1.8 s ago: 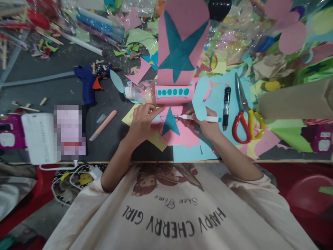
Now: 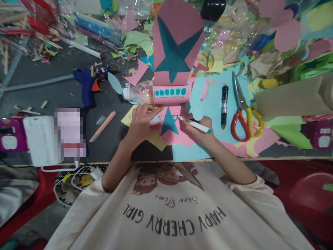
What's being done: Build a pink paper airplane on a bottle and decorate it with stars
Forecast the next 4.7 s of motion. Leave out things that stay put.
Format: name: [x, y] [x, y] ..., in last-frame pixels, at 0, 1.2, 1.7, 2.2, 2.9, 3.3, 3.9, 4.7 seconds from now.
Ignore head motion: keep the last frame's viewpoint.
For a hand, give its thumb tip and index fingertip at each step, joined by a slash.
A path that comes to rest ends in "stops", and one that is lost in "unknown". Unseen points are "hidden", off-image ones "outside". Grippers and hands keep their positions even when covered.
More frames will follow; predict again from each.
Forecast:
right hand: [182, 121]/[186, 130] [183, 121]/[188, 131] [182, 122]/[182, 127] [181, 121]/[182, 128] [180, 124]/[178, 126] [182, 122]/[181, 127] [180, 122]/[181, 128] [182, 121]/[182, 124]

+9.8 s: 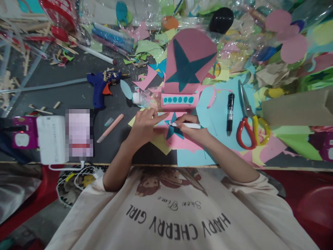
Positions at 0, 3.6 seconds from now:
pink paper and bottle airplane: [178, 100] [180, 90]
white marker with teal tip: [187, 125] [215, 110]
left hand: [162, 127]/[168, 114] [167, 137]/[172, 138]
right hand: [173, 122]/[175, 128] [191, 116]/[205, 95]

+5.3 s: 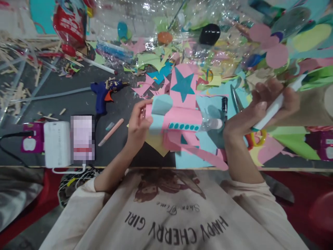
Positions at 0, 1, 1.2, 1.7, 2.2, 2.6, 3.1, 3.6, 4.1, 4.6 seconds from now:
pink paper and bottle airplane: [183, 120] [182, 104] stops
white marker with teal tip: [277, 105] [206, 110] [196, 104] [189, 108] [184, 110] [188, 109] [193, 105] [205, 99] [190, 113] [189, 116]
left hand: [151, 122]/[150, 103] [168, 117]/[162, 97] [167, 117]/[163, 98] [167, 120]/[163, 100] [164, 119]/[163, 101] [165, 120]/[163, 100] stops
right hand: [267, 106]/[287, 95] [190, 109]/[178, 104] [175, 100]/[173, 104] [165, 109]/[170, 110] [163, 110]/[169, 112] [165, 107]/[174, 112] [169, 104]/[180, 111] [182, 90]/[186, 101] [170, 110]/[176, 113] [172, 111]/[176, 117]

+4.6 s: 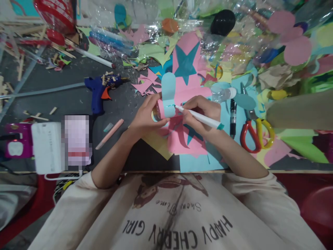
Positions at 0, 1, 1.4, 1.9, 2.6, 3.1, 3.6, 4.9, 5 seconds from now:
white marker with teal tip: [200, 117] [199, 112] [195, 111] [193, 120] [199, 114] [200, 115] [191, 116] [198, 114] [193, 115]
right hand: [180, 112]/[184, 117] [180, 107]/[181, 111] [175, 108]/[176, 108] [171, 119]/[175, 124] [178, 109]/[182, 114] [180, 111]/[185, 119] [173, 114]/[173, 116] [177, 113]/[176, 111] [175, 115]/[175, 115]

